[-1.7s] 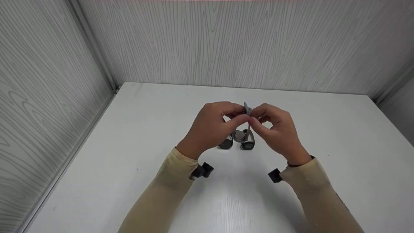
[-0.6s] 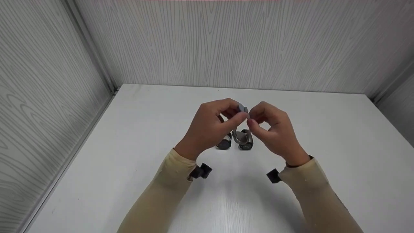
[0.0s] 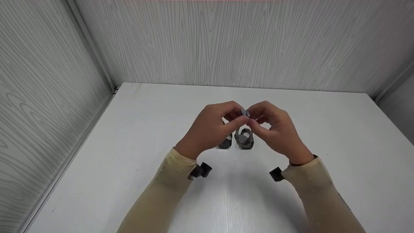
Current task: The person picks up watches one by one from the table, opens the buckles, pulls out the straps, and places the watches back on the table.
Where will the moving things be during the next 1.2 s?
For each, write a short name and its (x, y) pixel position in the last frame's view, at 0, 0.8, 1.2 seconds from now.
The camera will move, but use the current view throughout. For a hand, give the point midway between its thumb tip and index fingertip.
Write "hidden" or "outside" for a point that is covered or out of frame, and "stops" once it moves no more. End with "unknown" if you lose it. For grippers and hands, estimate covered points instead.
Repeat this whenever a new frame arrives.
left hand: (244, 116) (242, 116) (236, 106)

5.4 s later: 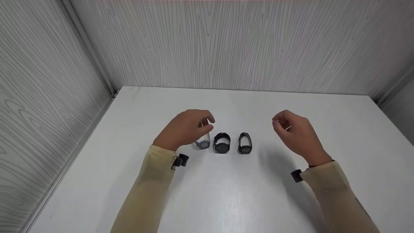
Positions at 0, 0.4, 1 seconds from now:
left hand: (209, 123) (210, 132) (212, 141)
right hand: (270, 119) (264, 125) (264, 127)

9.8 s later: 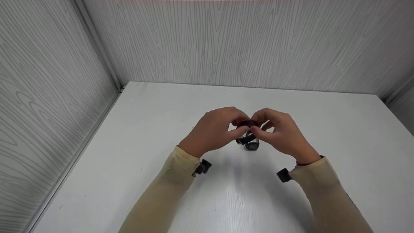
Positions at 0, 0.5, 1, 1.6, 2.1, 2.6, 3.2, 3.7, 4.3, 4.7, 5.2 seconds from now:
left hand: (246, 123) (245, 122) (246, 119) (245, 121) (243, 120) (243, 122) (242, 122) (243, 122) (241, 124) (240, 126) (239, 129)

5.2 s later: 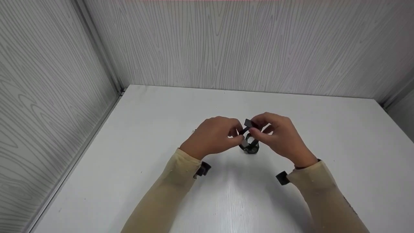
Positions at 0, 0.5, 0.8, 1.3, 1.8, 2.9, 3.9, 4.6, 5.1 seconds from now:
left hand: (238, 133) (243, 133) (244, 131) (248, 131) (249, 129) (252, 126) (247, 119) (252, 128) (251, 128)
right hand: (246, 126) (243, 128) (245, 124) (250, 122) (248, 123) (248, 124) (255, 119) (252, 125) (256, 125)

